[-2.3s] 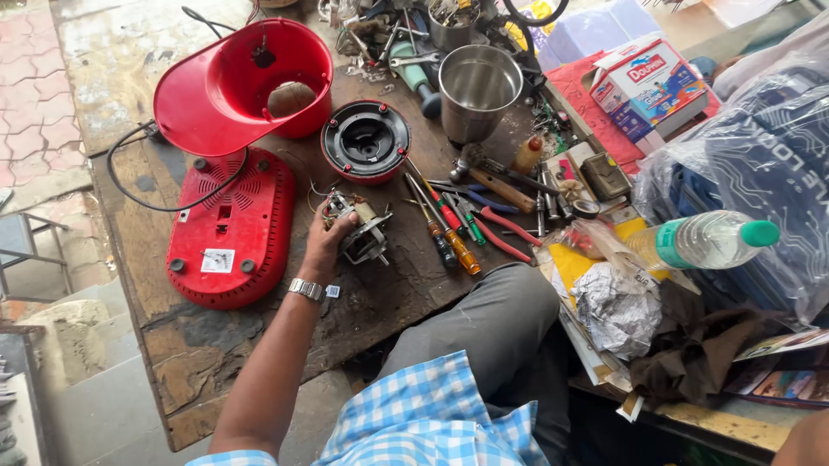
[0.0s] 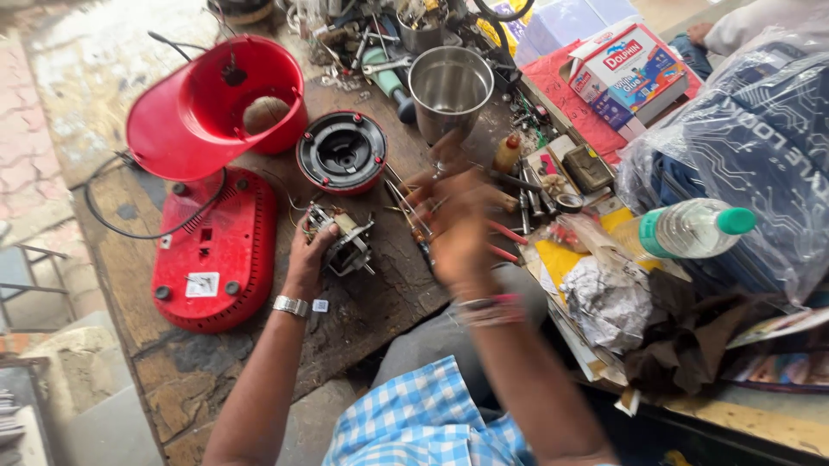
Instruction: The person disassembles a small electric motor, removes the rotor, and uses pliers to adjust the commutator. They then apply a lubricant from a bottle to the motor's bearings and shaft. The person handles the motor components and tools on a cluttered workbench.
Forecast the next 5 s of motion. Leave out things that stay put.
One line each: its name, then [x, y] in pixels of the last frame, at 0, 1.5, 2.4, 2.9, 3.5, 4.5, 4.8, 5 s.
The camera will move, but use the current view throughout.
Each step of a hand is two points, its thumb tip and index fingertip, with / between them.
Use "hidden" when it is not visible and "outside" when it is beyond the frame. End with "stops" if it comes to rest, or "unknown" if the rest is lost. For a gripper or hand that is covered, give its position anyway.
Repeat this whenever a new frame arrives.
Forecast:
motor stator with copper coils and wires: [338, 233] [347, 218] [352, 219] [350, 211] stops
grey metal motor end bracket: [350, 252] [370, 231] [377, 233] stops
left hand: [330, 226]/[320, 208] [350, 220]/[329, 204] [351, 218]/[329, 197] [348, 214]/[330, 197] [351, 218]/[330, 197] [351, 222]/[327, 195] [347, 219]/[326, 194] [344, 219]/[323, 196]

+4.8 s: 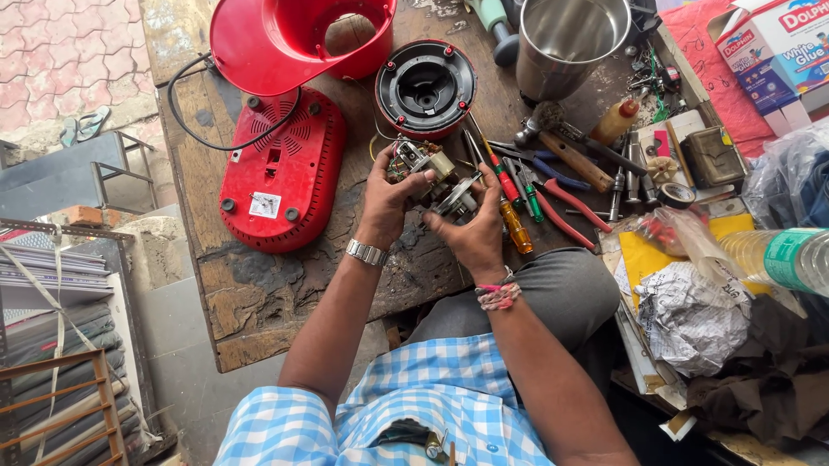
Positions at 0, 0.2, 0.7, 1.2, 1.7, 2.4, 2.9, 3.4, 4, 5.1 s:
motor stator with copper coils and wires: [429, 168] [426, 167] [423, 165] [422, 175] [414, 173] [415, 168] [411, 171] [379, 159] [378, 156] [424, 163]
grey metal motor end bracket: [456, 199] [456, 201] [451, 204] [459, 204] [449, 201] [451, 200] [447, 203] [430, 228] [418, 233] [418, 233]
motor rotor with shaft and fan: hidden hidden hidden hidden hidden hidden hidden [404, 181] [406, 179] [446, 189]
left hand: [427, 176]/[407, 144] [424, 176]/[404, 145] [422, 173]/[402, 144] [421, 176]/[406, 152] [418, 174]/[399, 151] [419, 170]/[397, 150] [409, 165]/[396, 153] [377, 154]/[363, 144] [378, 154]/[358, 138] [421, 158]/[404, 136]
right hand: [425, 218]/[480, 166] [424, 217]/[480, 165] [419, 221]/[483, 163] [428, 220]/[478, 171] [419, 226]/[472, 165] [418, 224]/[474, 163] [417, 224]/[472, 160] [417, 254]/[449, 178] [412, 237]/[447, 184] [435, 209]/[455, 178]

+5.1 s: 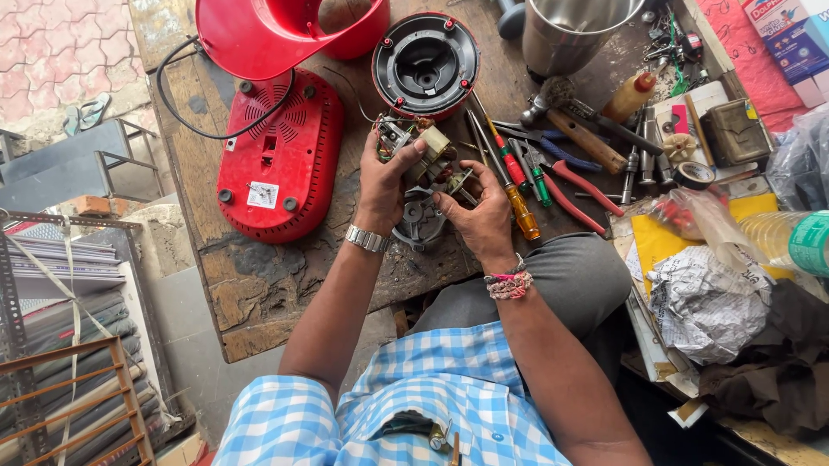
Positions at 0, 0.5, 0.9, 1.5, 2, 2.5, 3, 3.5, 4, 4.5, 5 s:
motor stator with copper coils and wires: [422, 148] [424, 148] [425, 153] [420, 164] [432, 165] [438, 166] [438, 166] [440, 152] [424, 144] [421, 145] [414, 149]
motor rotor with shaft and fan: [446, 175] [450, 176] [447, 176] [433, 189] [447, 188] [458, 185] [458, 186] [456, 175] [446, 171] [441, 172] [421, 180]
left hand: [418, 143]/[401, 119] [420, 143]/[406, 122] [419, 147]/[411, 131] [416, 162]/[405, 134] [431, 168]/[407, 131] [421, 153]/[415, 131] [412, 148]/[414, 131] [434, 166]/[410, 121] [420, 150]/[397, 119] [416, 150]/[396, 121] [399, 145]/[412, 128]
right hand: [434, 196]/[456, 162] [436, 193]/[463, 159] [433, 195]/[461, 165] [458, 185]/[466, 159] [434, 203]/[455, 167] [448, 198]/[462, 168] [449, 199]/[462, 169] [448, 191]/[459, 161] [436, 192]/[456, 160] [430, 195]/[456, 163] [461, 176]/[462, 160]

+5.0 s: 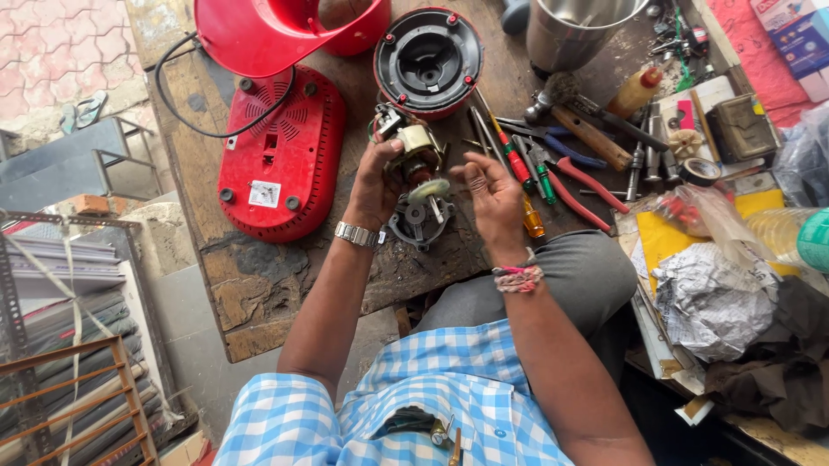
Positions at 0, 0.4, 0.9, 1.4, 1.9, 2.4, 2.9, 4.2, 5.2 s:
motor stator with copper coils and wires: [413, 144] [417, 150] [417, 151] [421, 148] [432, 140] [435, 142] [441, 143] [437, 138] [440, 131]
motor rotor with shaft and fan: [421, 175] [421, 184] [421, 185] [437, 176] [450, 169] [450, 173] [451, 174] [451, 165] [454, 160]
left hand: [398, 140]/[411, 123] [396, 146]/[415, 130] [396, 150]/[404, 122] [416, 153]/[374, 112] [424, 146]/[387, 112] [432, 147]/[411, 116] [437, 136]/[419, 122] [433, 130]/[428, 123] [442, 129]/[424, 112]
right hand: [460, 171]/[461, 154] [445, 183]/[457, 142] [437, 204]/[452, 138] [423, 204]/[462, 155] [433, 191]/[459, 161] [431, 194]/[459, 163] [432, 194]/[464, 162] [440, 187]/[465, 150] [442, 187]/[467, 158]

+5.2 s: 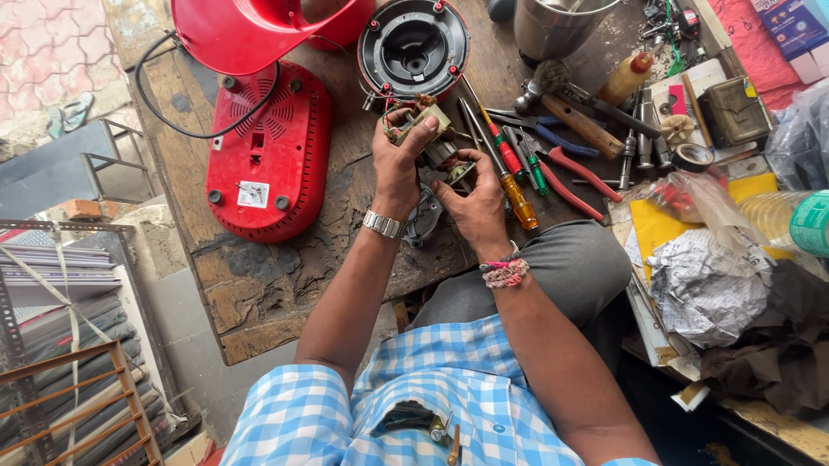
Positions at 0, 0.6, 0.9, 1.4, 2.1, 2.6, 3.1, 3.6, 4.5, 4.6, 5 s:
motor stator with copper coils and wires: [426, 127] [402, 129] [383, 137] [373, 160] [366, 169] stops
motor rotor with shaft and fan: [443, 155] [447, 165] [461, 163] [455, 167] [442, 176] [437, 179] [525, 138] [505, 145] [463, 171] stops
left hand: [429, 124]/[411, 108] [398, 112]/[405, 112] [389, 129]/[385, 112] [410, 180]/[370, 131] [379, 169]/[383, 140] [388, 159]/[397, 143] [462, 196]/[469, 192] [477, 195]/[471, 200] [425, 150]/[434, 137] [424, 150]/[431, 141] [425, 143]/[431, 138]
right hand: [432, 184]/[456, 153] [446, 196]/[467, 162] [465, 197]/[479, 161] [461, 200]/[474, 164] [449, 209]/[460, 166] [448, 211]/[459, 167] [520, 172]/[524, 148] [506, 176]/[517, 146] [472, 201]/[475, 152] stops

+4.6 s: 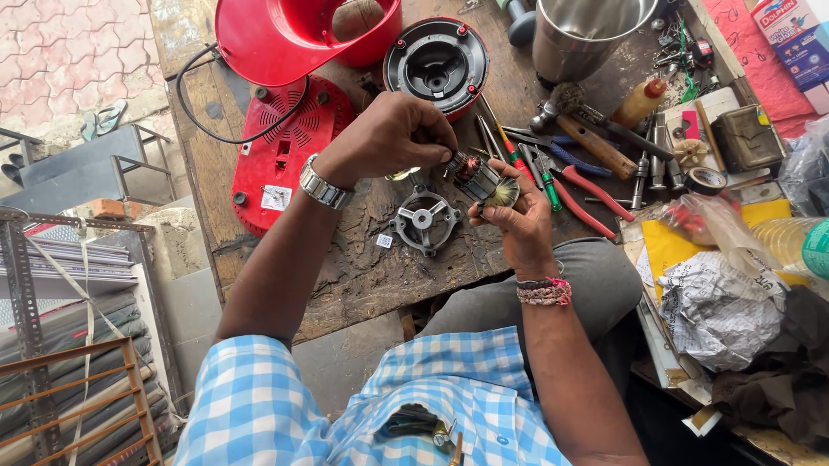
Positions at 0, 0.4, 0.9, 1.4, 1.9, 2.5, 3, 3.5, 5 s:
motor rotor with shaft and fan: [478, 177] [481, 177] [474, 177] [461, 187] [470, 184] [458, 193] [457, 192] [461, 181] [435, 214]
left hand: [443, 155]/[450, 146] [443, 149]/[449, 144] [444, 161]/[459, 137] [429, 178]/[441, 153] [426, 168]/[448, 135] [421, 172]/[426, 161] [417, 173]/[422, 161] [452, 181]/[452, 155] [439, 234]/[446, 178]
right hand: [485, 208]/[490, 162] [484, 207]/[492, 163] [482, 205]/[484, 165] [473, 212]/[474, 178] [483, 210]/[477, 176] [475, 218]/[465, 181] [469, 217]/[470, 176] [490, 197]/[468, 179] [470, 219]/[473, 209]

